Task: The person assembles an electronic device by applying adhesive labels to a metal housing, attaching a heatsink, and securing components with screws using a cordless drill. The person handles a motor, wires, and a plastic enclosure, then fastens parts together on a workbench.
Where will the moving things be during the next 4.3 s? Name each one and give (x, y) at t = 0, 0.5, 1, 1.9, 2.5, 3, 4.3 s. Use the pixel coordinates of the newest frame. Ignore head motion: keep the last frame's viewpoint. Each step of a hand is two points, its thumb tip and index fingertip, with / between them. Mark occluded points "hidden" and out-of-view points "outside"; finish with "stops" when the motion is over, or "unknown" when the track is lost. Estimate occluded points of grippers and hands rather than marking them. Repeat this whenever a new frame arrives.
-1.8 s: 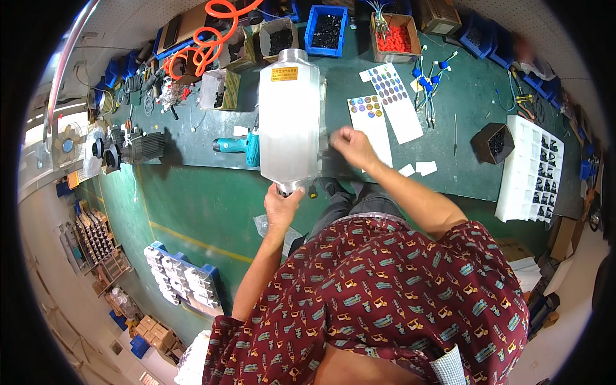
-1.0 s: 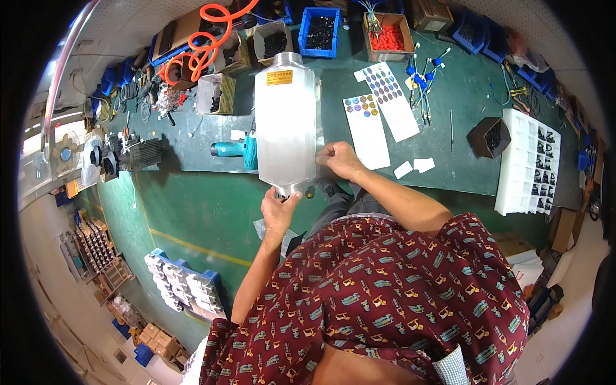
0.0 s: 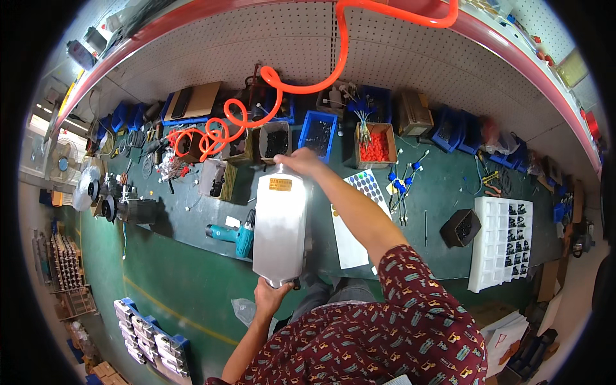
teal cordless drill: (236, 236) (236, 236) (236, 236) (236, 236) (236, 236) (248, 236) (235, 229)
left hand: (290, 285)/(271, 274) (291, 288)/(276, 273) (292, 287)/(280, 275) (271, 312)/(262, 301) (237, 279)/(235, 266) (241, 240)/(247, 226) (247, 245)/(244, 237)
right hand: (276, 160)/(291, 167) (271, 167)/(271, 168) (271, 169)/(272, 173) (307, 149)/(306, 145) (290, 155)/(286, 153) (290, 138)/(291, 136) (324, 190)/(321, 186)

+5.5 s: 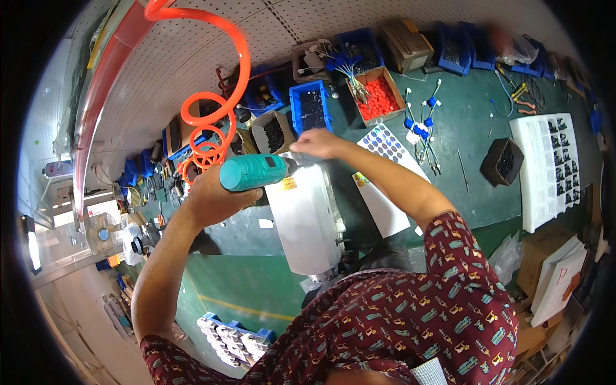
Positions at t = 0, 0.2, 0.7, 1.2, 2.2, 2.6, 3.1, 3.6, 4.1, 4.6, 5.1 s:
teal cordless drill: (254, 173) (256, 177) (259, 178) (254, 176) (241, 304) (238, 309) (239, 306) (243, 303) (259, 284) (242, 290) (253, 299)
left hand: (257, 195)/(254, 179) (257, 198)/(254, 186) (263, 198)/(258, 185) (262, 198)/(260, 175) (257, 311)/(256, 301) (251, 316)/(252, 307) (251, 309)/(250, 303) (253, 306)/(252, 296) (256, 294)/(258, 280) (247, 302)/(248, 282) (265, 308)/(266, 296)
right hand: (295, 151)/(300, 150) (279, 160)/(292, 155) (276, 160)/(287, 159) (276, 156)/(285, 155) (331, 270)/(329, 269) (313, 275)/(311, 274) (302, 259)/(299, 259) (300, 259)/(299, 250) (321, 274)/(318, 269) (339, 271)/(336, 271) (346, 275)/(343, 265)

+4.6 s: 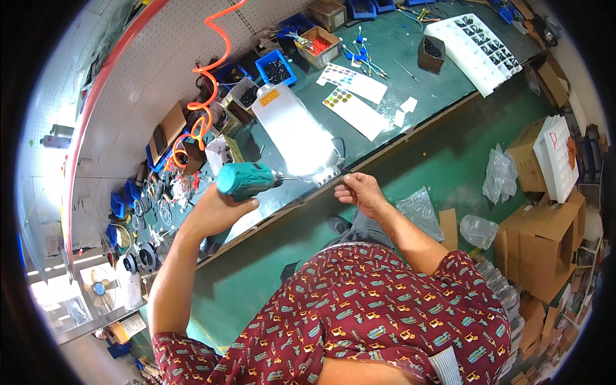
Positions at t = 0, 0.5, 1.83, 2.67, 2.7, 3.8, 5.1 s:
teal cordless drill: (246, 180) (260, 204) (319, 141) (268, 188) (261, 195) (227, 228) (219, 184)
left hand: (255, 204)/(252, 183) (278, 219)/(276, 212) (303, 160)/(305, 144) (287, 199)/(281, 190) (280, 205)/(274, 196) (243, 235)/(242, 233) (236, 185)/(234, 179)
right hand: (344, 176)/(342, 182) (353, 170)/(346, 165) (347, 166)/(342, 157) (300, 93)/(298, 92) (291, 93)/(290, 92) (265, 100)/(265, 100) (253, 99)/(251, 101)

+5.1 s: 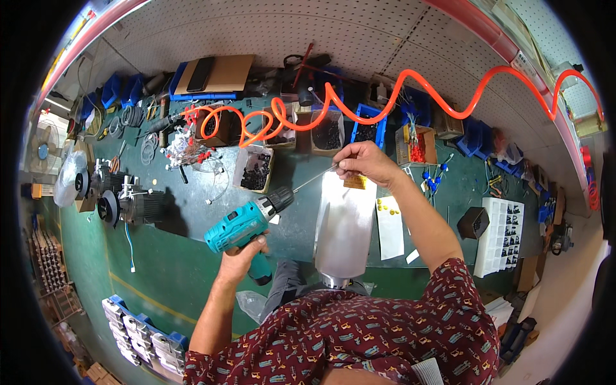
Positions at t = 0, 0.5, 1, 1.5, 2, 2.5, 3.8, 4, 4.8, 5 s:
silver metal housing with yellow label: (346, 223) (346, 223) (343, 222) (342, 220) (341, 221) (338, 220) (370, 248) (373, 250) (475, 275) (470, 275)
teal cordless drill: (244, 225) (245, 187) (295, 153) (340, 145) (312, 147) (268, 231) (266, 220) stops
left hand: (262, 240)/(261, 228) (257, 204)/(258, 189) (287, 179)/(285, 161) (317, 173)/(306, 154) (318, 180)/(306, 158) (264, 245)/(258, 226) (303, 266)/(311, 276) (345, 270)/(325, 283) (463, 235)/(465, 225) (464, 235)/(464, 221)
right hand: (340, 163)/(335, 161) (337, 160)/(323, 161) (341, 154)/(330, 151) (354, 154)/(349, 156) (349, 152)/(345, 153) (342, 151)/(338, 150) (411, 192)/(404, 199) (406, 201)/(393, 209) (442, 256)/(431, 257) (432, 267)/(428, 264)

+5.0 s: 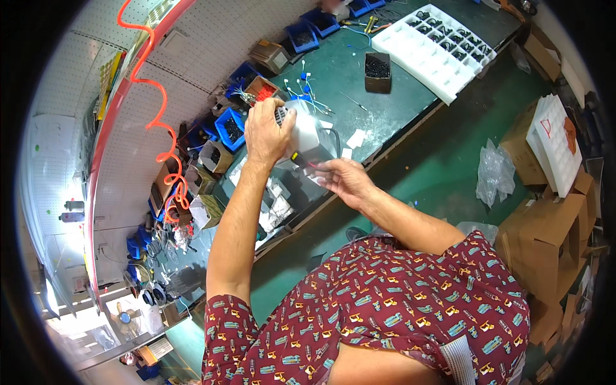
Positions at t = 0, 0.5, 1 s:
right hand: (328, 162)/(329, 162) (326, 181)/(322, 180) (312, 172)/(312, 180)

